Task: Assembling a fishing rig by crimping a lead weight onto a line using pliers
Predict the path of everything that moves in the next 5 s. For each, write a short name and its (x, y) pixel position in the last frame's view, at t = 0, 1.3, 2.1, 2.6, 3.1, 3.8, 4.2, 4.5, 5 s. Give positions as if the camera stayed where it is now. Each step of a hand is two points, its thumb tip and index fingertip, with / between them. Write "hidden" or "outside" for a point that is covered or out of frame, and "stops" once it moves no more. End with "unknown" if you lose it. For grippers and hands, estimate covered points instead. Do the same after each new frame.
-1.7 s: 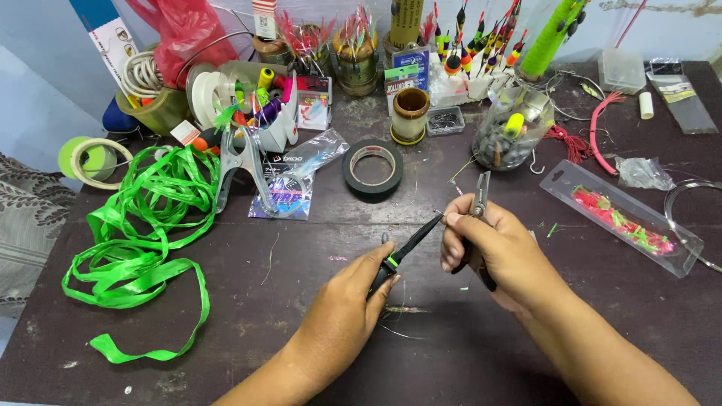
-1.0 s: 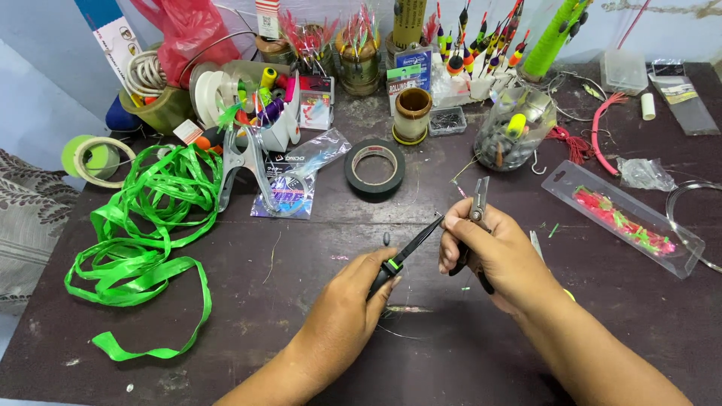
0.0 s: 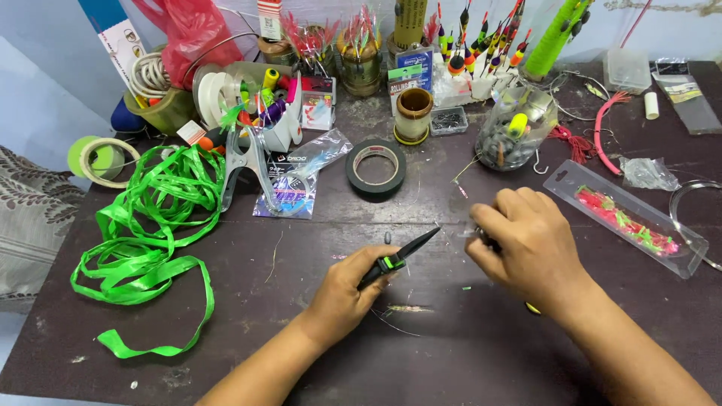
green and black needle-nose pliers: (390, 263) (358, 228) (361, 225) (358, 226) (356, 226) stops
small black-handled fishing pliers: (486, 237) (453, 248) (444, 254) stops
thin fishing line: (391, 325) (367, 320) (367, 298) (366, 303) (366, 303) (363, 297) (363, 298) (362, 298) (362, 306)
left hand: (394, 275)/(398, 254) (388, 218)/(343, 235) (388, 214)/(350, 233) (385, 215)/(346, 233) (383, 216)/(344, 232) (385, 216)/(346, 236) (384, 216)/(346, 235) (382, 216)/(342, 236) (377, 214)/(341, 234)
right hand: (477, 231)/(482, 221) (475, 228)/(478, 236) (479, 233)/(468, 236) (479, 229)/(466, 234) (481, 234)/(468, 232) (487, 228)/(470, 234) (489, 227)/(472, 232) (493, 225)/(472, 231) (484, 225)/(470, 230)

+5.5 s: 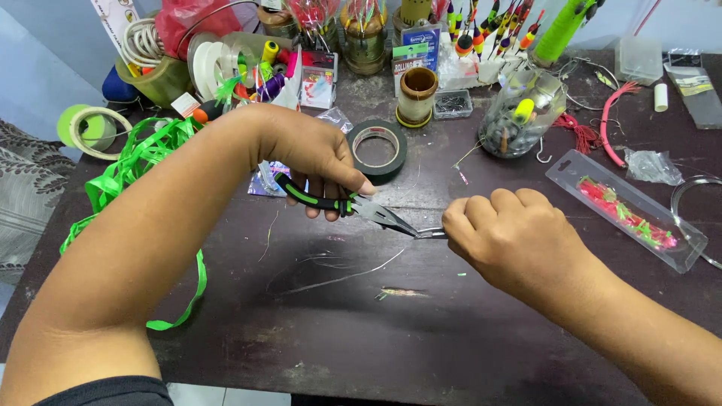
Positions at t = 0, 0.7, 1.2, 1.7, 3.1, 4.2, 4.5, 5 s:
green and black needle-nose pliers: (347, 206) (346, 207) (345, 206) (345, 204) (345, 202) (375, 221) (376, 221) (381, 226)
small black-handled fishing pliers: (439, 232) (439, 231) (439, 230) (438, 228) (441, 220) (485, 233) stops
thin fishing line: (354, 275) (352, 272) (352, 277) (355, 281) (354, 275) (364, 281) (364, 303) (354, 312)
left hand: (372, 193)/(336, 212) (371, 192)/(336, 209) (369, 193)/(332, 211) (369, 190)/(332, 208) (367, 187)/(328, 206) (386, 228)/(380, 207) (389, 232)/(382, 204) (395, 239)/(389, 211)
right hand: (465, 217)/(468, 214) (480, 217)/(472, 219) (477, 223)/(468, 216) (472, 215)/(469, 214) (465, 212)/(467, 206) (451, 212)/(448, 204) (451, 210)/(450, 210) (457, 211)/(449, 210)

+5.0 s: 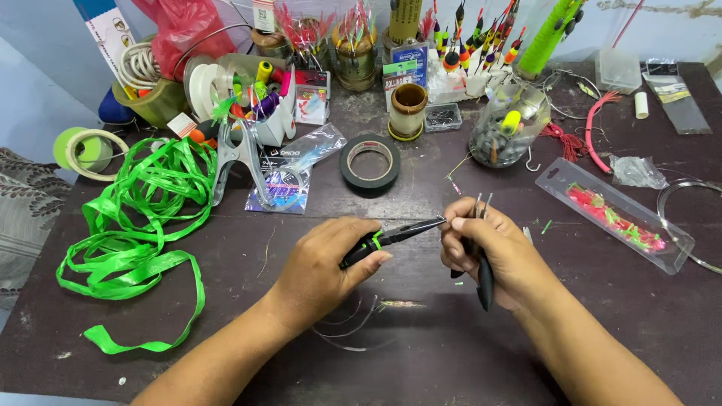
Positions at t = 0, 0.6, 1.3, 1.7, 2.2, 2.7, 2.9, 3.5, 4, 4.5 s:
small black-handled fishing pliers: (478, 246) (480, 234) (445, 238) (446, 234) (446, 232) (439, 214) (439, 214) (439, 216) (437, 215) (459, 227)
thin fishing line: (352, 327) (359, 310) (367, 321) (365, 320) (362, 319) (360, 316) stops
left hand: (389, 253)/(383, 225) (380, 247)/(385, 233) (377, 256)/(389, 239) (373, 253)/(386, 237) (372, 251)/(385, 236) (368, 239)/(381, 229) (368, 238)/(381, 229) (368, 238)/(381, 230) (368, 237)/(383, 230) (374, 240)/(381, 224)
right hand: (449, 223)/(442, 222) (468, 222)/(470, 206) (447, 231)/(449, 218) (449, 228)/(452, 217) (447, 223)/(456, 215) (447, 211)/(449, 202) (445, 211)/(450, 202) (444, 209)/(452, 198) (442, 210)/(451, 201) (436, 228)/(455, 180)

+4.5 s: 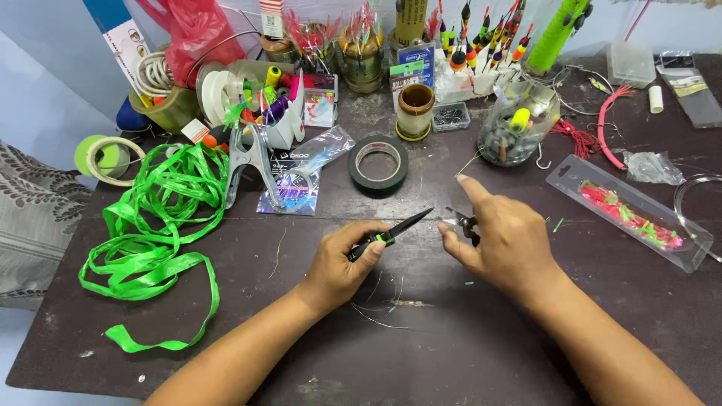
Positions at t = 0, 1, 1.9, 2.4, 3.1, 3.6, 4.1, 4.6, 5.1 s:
green and black needle-nose pliers: (380, 239) (388, 247) (340, 256) (354, 266) (349, 272) (340, 281) stops
small black-handled fishing pliers: (468, 227) (480, 241) stops
thin fishing line: (375, 314) (378, 321) (447, 313) (444, 308) (464, 306) (449, 311) (451, 305) (453, 300) (427, 307)
small oval lead weight: (392, 233) (392, 233) (392, 233) (392, 233) hidden hidden hidden hidden (428, 204)
left hand: (383, 241)/(390, 225) (398, 259)/(394, 228) (344, 269)/(338, 247) (363, 283)/(352, 250) (399, 235)/(393, 228) (442, 226)/(438, 219) (432, 209)/(435, 214) (393, 200)/(404, 190) (434, 211)/(438, 189)
right hand: (445, 228)/(463, 180) (452, 226)/(445, 223) (465, 220)/(450, 220) (457, 216)/(457, 227) (469, 210)/(453, 210) (447, 221)/(433, 225) (450, 216)/(435, 219) (451, 210)/(439, 214) (447, 216)/(435, 223)

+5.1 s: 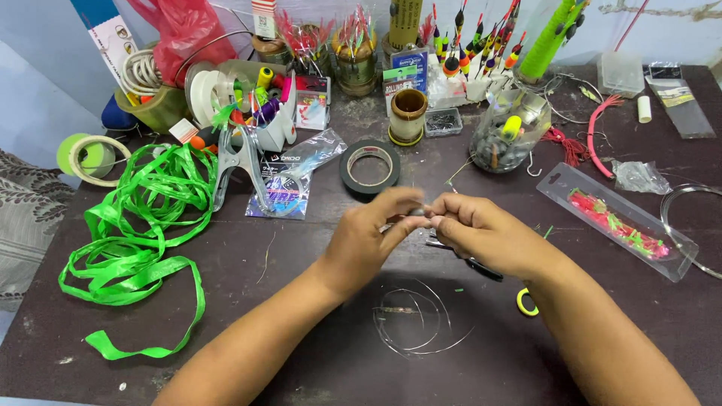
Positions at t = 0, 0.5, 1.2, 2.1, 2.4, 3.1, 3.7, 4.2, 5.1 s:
thin fishing line: (415, 317) (401, 323) (399, 316) (408, 316) (432, 227) (434, 219) (434, 217) (433, 217) (431, 212)
small oval lead weight: (417, 212) (413, 226) (418, 220) (426, 223) (415, 217) (406, 209) (404, 211) (402, 209) hidden
left hand: (423, 219)/(428, 198) (424, 233)/(426, 216) (420, 226)/(422, 212) (419, 227)/(427, 214) (411, 224)/(417, 212) (401, 218)/(407, 203) (400, 218)/(406, 204) (397, 216)/(403, 203) (372, 182)/(370, 172)
right hand: (437, 224)/(425, 231) (428, 228)/(419, 233) (428, 222)/(418, 223) (434, 232)/(420, 231) (447, 227)/(432, 232) (473, 220)/(458, 223) (477, 221)/(469, 220) (471, 222)/(466, 221) (483, 204)/(477, 203)

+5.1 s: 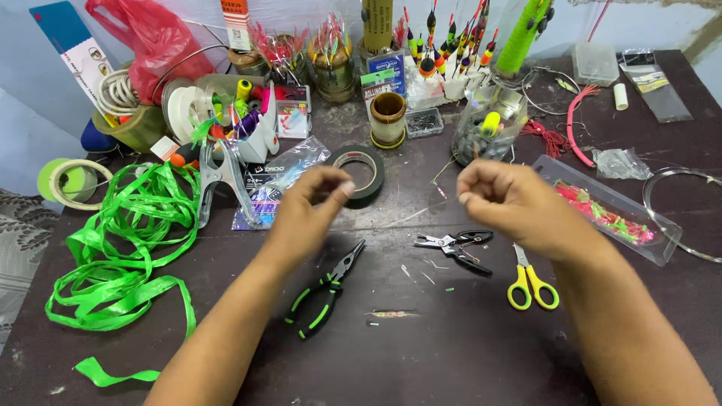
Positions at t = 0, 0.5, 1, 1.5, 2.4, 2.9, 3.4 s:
green and black needle-nose pliers: (331, 283) (331, 283) (331, 283) (331, 283) (331, 283) (365, 296) (374, 311)
thin fishing line: (413, 214) (424, 193) (439, 184) (443, 175) (419, 156) (383, 180) (386, 186)
left hand: (353, 188)/(351, 179) (367, 229)/(364, 222) (437, 189)/(443, 174) (439, 178)/(441, 175) (404, 163)/(401, 160) (383, 149)/(385, 149) (382, 149)/(384, 151)
right hand: (464, 203)/(457, 203) (477, 181)/(477, 188) (448, 183)/(447, 183) (454, 174)/(448, 177) (342, 340)/(327, 304) (403, 319)/(397, 310) (367, 344)/(400, 290)

